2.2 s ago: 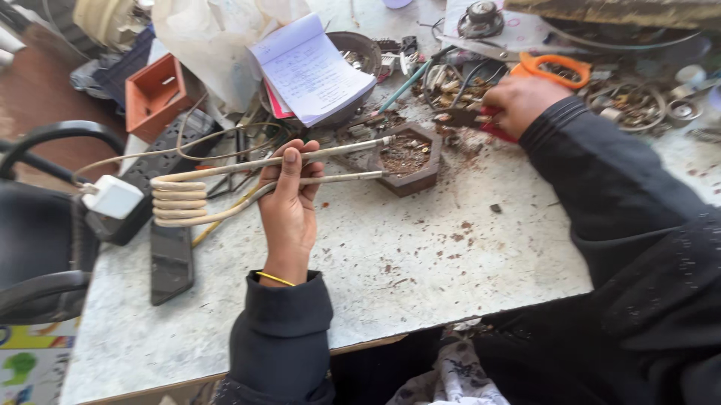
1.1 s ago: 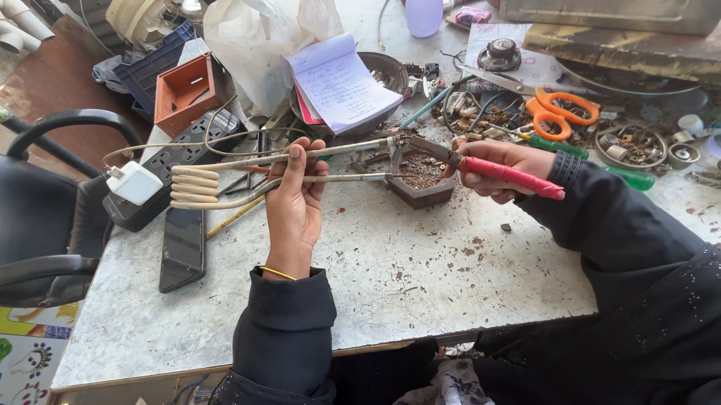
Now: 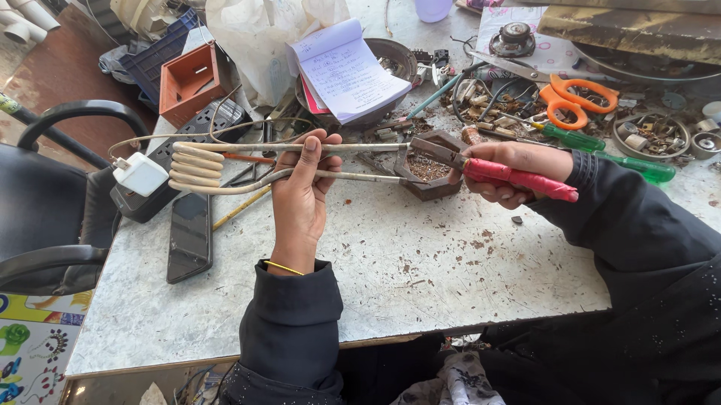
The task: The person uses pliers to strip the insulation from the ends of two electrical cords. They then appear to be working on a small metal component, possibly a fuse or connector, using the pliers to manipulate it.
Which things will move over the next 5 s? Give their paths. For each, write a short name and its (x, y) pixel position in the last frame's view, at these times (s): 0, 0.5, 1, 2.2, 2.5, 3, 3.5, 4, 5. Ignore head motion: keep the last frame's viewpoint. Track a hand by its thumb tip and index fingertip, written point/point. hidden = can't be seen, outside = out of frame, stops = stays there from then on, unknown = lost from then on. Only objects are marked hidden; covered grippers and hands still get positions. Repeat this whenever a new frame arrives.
coiled immersion heater element: (268, 162) (268, 161) (269, 161) (273, 166) (288, 176) (284, 182) (266, 172) (270, 177) (324, 177)
red-handled pliers: (487, 169) (482, 179) (474, 187) (480, 170) (480, 148) (488, 178) (495, 171) (494, 170) (473, 166)
left hand: (311, 142)/(320, 134) (308, 143)/(319, 135) (313, 146)/(325, 140) (330, 146)/(338, 139) (326, 151)/(335, 146) (344, 164)/(356, 153) (319, 151)/(329, 138) (328, 156)/(339, 145) (378, 168)/(394, 165)
right hand: (483, 172)/(456, 187) (483, 184)/(456, 189) (474, 204)/(457, 172) (476, 182)/(472, 162) (483, 146)/(476, 138) (489, 195)/(474, 173) (488, 191)/(470, 159) (488, 196)/(471, 160) (473, 170)/(477, 158)

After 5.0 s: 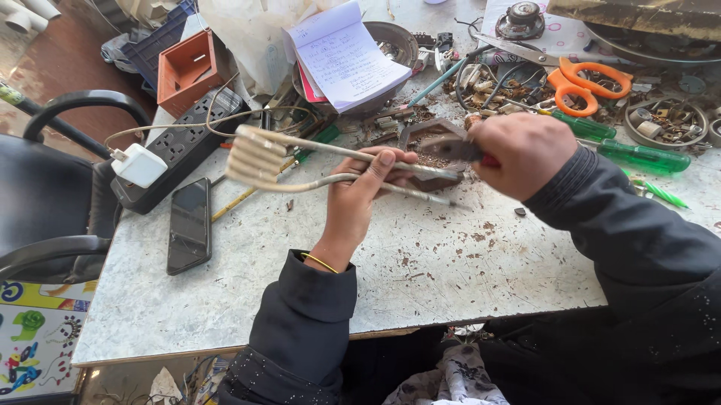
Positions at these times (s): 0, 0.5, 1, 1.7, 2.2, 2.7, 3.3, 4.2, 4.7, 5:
coiled immersion heater element: (324, 164) (278, 164) (307, 165) (297, 166) (293, 167) (290, 157) (291, 168) (291, 152) (286, 148) (281, 144)
red-handled pliers: (479, 153) (528, 121) (536, 126) (538, 124) (531, 119) (513, 117) (501, 117) (497, 132) (496, 133) (490, 135)
left hand: (380, 155)/(397, 152) (321, 135)/(338, 126) (363, 152)/(380, 146) (346, 140)/(360, 131) (350, 142)/(348, 128) (339, 137)/(341, 129) (330, 132)/(333, 123) (339, 131)/(339, 123) (338, 128)/(339, 119) (338, 128)/(341, 117)
right hand: (479, 157)/(483, 145) (513, 132)/(525, 98) (466, 172)/(455, 169) (537, 126)/(537, 116) (538, 128)/(546, 114) (520, 123)/(517, 107) (512, 143)/(504, 114) (508, 149)/(512, 128) (506, 150)/(512, 127) (502, 154)/(512, 133)

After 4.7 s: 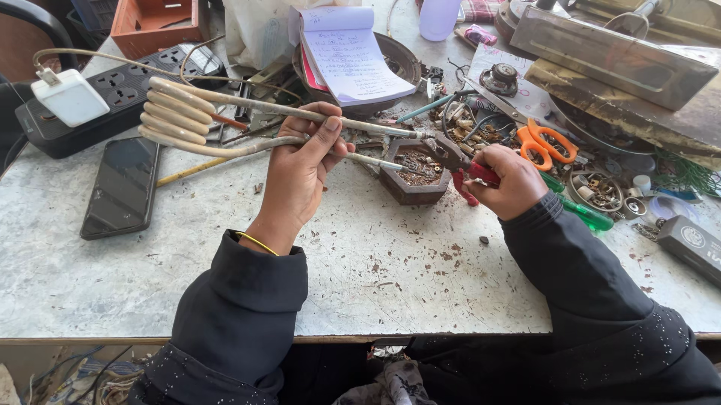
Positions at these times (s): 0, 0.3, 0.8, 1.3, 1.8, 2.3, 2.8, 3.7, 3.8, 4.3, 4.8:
coiled immersion heater element: (268, 126) (263, 120) (262, 122) (258, 118) (262, 125) (252, 126) (253, 123) (244, 129) (247, 125) (254, 124) (262, 127)
left hand: (332, 121)/(334, 112) (333, 121)/(337, 110) (334, 123)/(338, 114) (338, 126)/(344, 117) (348, 135)/(353, 125) (341, 133)/(349, 125) (340, 133)/(348, 123) (329, 124)/(333, 113) (329, 123)/(333, 112) (332, 125)/(338, 115) (341, 130)/(346, 122)

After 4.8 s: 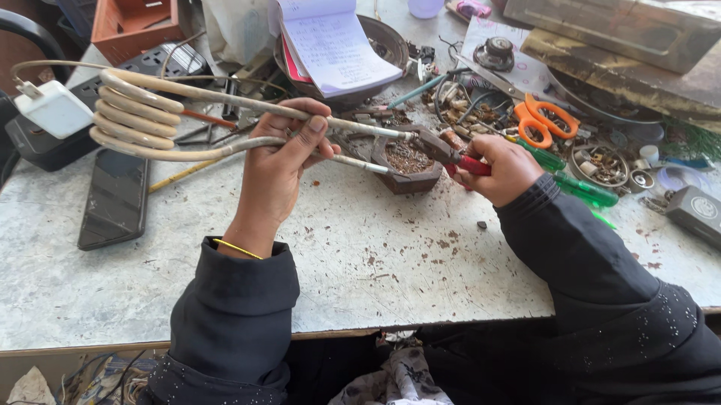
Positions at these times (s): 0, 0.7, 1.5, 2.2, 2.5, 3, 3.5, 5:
coiled immersion heater element: (237, 124) (244, 123) (219, 125) (228, 121) (229, 123) (229, 122) (224, 121) (247, 143)
red-handled pliers: (461, 161) (455, 171) (453, 165) (457, 166) (453, 168) (448, 168) (447, 172) (468, 169)
left hand: (320, 121)/(326, 111) (320, 124)/(324, 119) (319, 124)/(323, 113) (316, 122)/(322, 112) (317, 122)/(323, 114) (318, 123)/(324, 115) (318, 121)/(324, 113) (331, 138)/(338, 110)
right hand: (458, 178)/(469, 164) (450, 193)/(462, 176) (452, 184)/(459, 171) (451, 186)/(458, 175) (448, 187)/(457, 176) (445, 190)/(458, 174) (449, 194)/(449, 168) (465, 191)/(458, 165)

